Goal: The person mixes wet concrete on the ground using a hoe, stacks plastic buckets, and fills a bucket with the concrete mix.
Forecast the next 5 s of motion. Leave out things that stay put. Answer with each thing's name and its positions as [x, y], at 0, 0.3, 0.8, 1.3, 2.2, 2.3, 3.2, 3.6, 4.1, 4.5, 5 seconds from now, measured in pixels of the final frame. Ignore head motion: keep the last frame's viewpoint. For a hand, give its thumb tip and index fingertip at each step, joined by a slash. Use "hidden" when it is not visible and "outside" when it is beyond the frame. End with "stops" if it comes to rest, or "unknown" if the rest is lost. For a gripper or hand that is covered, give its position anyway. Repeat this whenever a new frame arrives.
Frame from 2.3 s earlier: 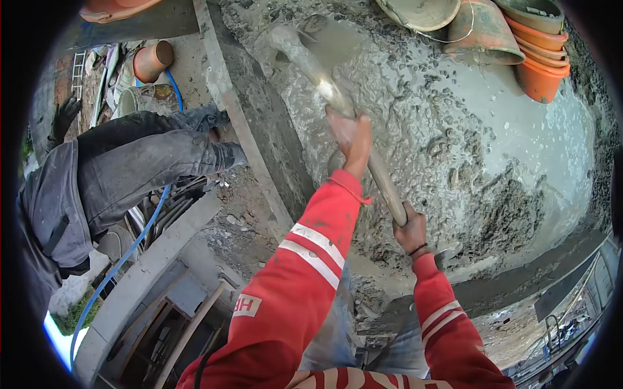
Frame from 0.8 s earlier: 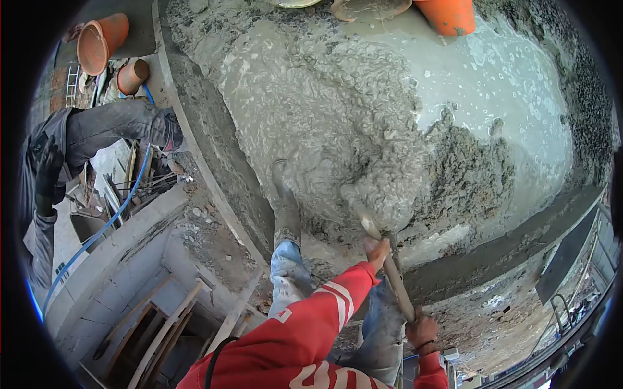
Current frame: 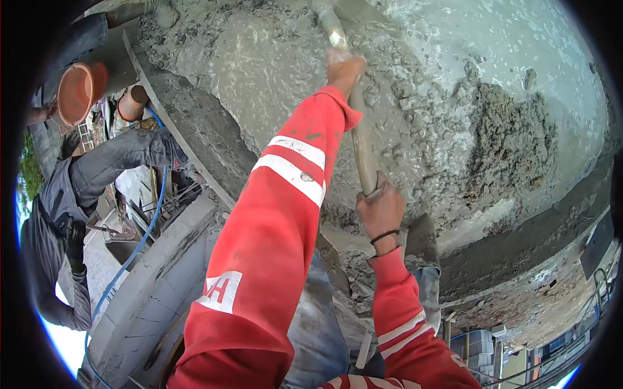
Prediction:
long-handled hoe: [350, 83] [372, 165] [357, 251] [421, 84] [365, 259] [405, 259] [444, 287] [568, 205] [521, 239] [467, 293] [569, 227]
left hand: [354, 59]/[352, 68] [387, 173]/[370, 165] [367, 268]/[356, 256] [419, 63]/[412, 68] [359, 279]/[354, 250] [400, 293]/[395, 251] [434, 303]/[431, 290] [571, 195]/[571, 178] [509, 247]/[510, 231] [449, 327]/[453, 301] [538, 258]/[539, 250]
right hand: [361, 189]/[373, 171] [365, 286]/[376, 277] [336, 358]/[346, 351] [419, 186]/[426, 171] [294, 342]/[302, 336] [320, 343]/[330, 335] [380, 359]/[383, 353] [526, 251]/[530, 243] [452, 303]/[450, 300] [436, 313]/[438, 312] [569, 210]/[573, 216]

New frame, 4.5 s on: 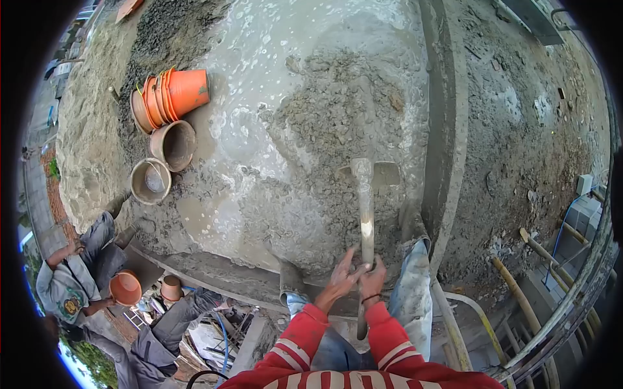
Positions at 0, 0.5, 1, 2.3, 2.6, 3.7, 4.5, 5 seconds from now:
long-handled hoe: [367, 229] [420, 63] [391, 174] [292, 98] [301, 161] [304, 132] [340, 284] [342, 52]
left hand: [369, 266]/[359, 245] [430, 121]/[425, 115] [377, 261]/[370, 253] [329, 145]/[328, 147] [331, 241]/[326, 235] [345, 205]/[343, 205] [305, 363]/[304, 350] [364, 86]/[360, 90]
right hand: [358, 265]/[366, 263] [410, 57]/[423, 52] [384, 184]/[397, 177] [294, 100]/[300, 88] [305, 176]/[314, 164] [309, 138]/[315, 125] [331, 295]/[347, 288] [337, 49]/[351, 41]

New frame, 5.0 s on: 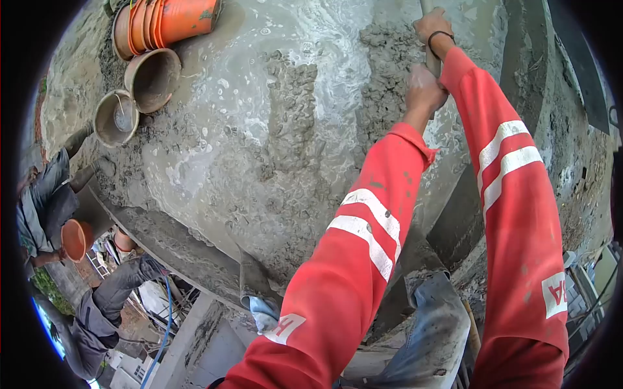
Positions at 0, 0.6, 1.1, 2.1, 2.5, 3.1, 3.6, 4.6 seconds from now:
long-handled hoe: [428, 24] [363, 245] [355, 278] [339, 266] [284, 216] [243, 131] [266, 301] [277, 248]
left hand: [442, 84]/[432, 85] [321, 338]/[317, 326] [302, 379]/[300, 371] [310, 351]/[309, 349] [269, 337]/[267, 323] [280, 233]/[282, 244] [256, 384]/[256, 377] [277, 345]/[277, 341]
right hand: [419, 17]/[441, 18] [346, 263]/[363, 256] [319, 317]/[348, 309] [320, 291]/[332, 288] [255, 276]/[265, 272] [252, 148]/[264, 133] [258, 324]/[276, 314] [276, 266]/[289, 254]

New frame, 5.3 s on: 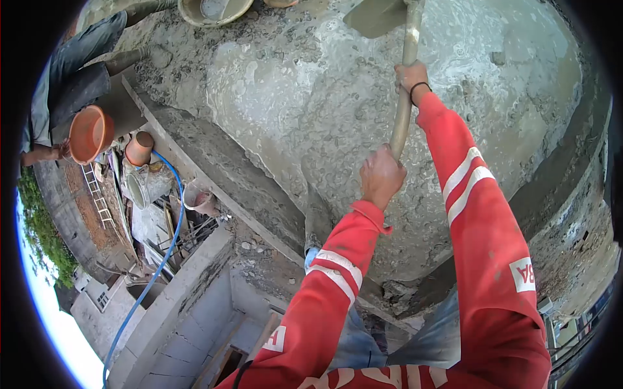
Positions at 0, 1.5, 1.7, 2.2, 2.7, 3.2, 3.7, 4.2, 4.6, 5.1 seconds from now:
long-handled hoe: [410, 58] [472, 201] [438, 266] [576, 149] [531, 169] [457, 277] [602, 256] [600, 237] hidden hidden
left hand: [397, 166]/[386, 153] [421, 277]/[422, 265] [372, 338]/[368, 329] [538, 195]/[538, 182] [503, 221]/[506, 212] [392, 356]/[388, 343] unknown
right hand: [396, 70]/[401, 72] [451, 200]/[449, 205] [408, 267]/[406, 270] [566, 143]/[566, 147] [511, 164]/[509, 171] [426, 280]/[424, 284] [593, 268]/[592, 268] [591, 268]/[588, 269] unknown

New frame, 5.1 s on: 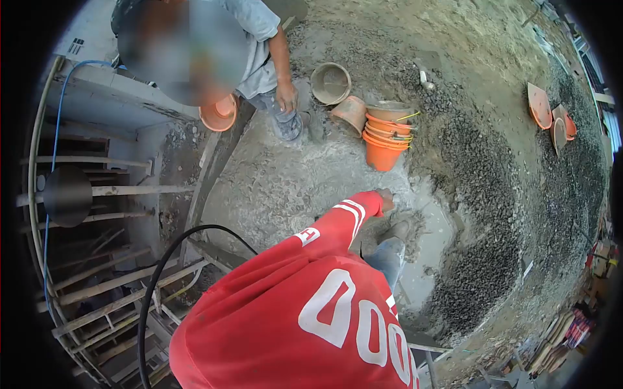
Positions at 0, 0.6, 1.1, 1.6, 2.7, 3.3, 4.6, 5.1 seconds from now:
long-handled hoe: [406, 300] [494, 269] [471, 268] hidden [475, 251] [439, 227] [379, 271] [346, 275]
left hand: [388, 205]/[384, 206] [350, 252]/[350, 248] [346, 260]/[345, 259] [335, 254]/[332, 249] [368, 314]/[365, 311] [351, 341]/[346, 336] [367, 355]/[365, 353] [386, 354]/[386, 353]
right hand: [399, 314]/[399, 315] [480, 282]/[482, 283] [463, 282]/[464, 283] [425, 314]/[427, 316] [472, 259]/[474, 258] [450, 240]/[451, 239] [351, 269]/[349, 268] [305, 283]/[301, 267]

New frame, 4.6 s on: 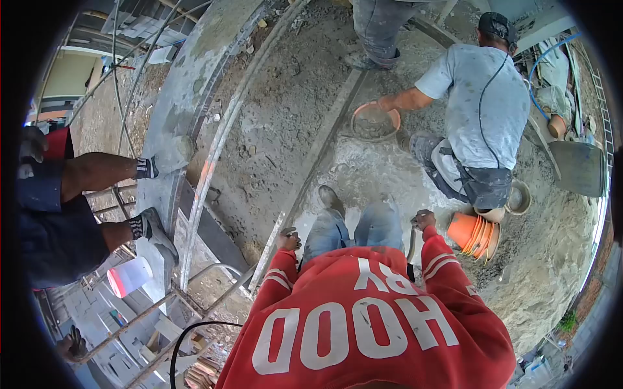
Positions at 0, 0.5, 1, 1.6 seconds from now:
long-handled hoe: [412, 243] [407, 207] hidden hidden
orange plastic bucket: [375, 122] [375, 122] [372, 122] [369, 134]
left hand: [296, 234]/[296, 229] [298, 256]/[297, 255] [334, 240]/[330, 237] [321, 200]/[324, 202]
right hand: [416, 215]/[416, 212] [384, 152]/[397, 149] [378, 134]/[381, 137] [362, 128]/[365, 131]

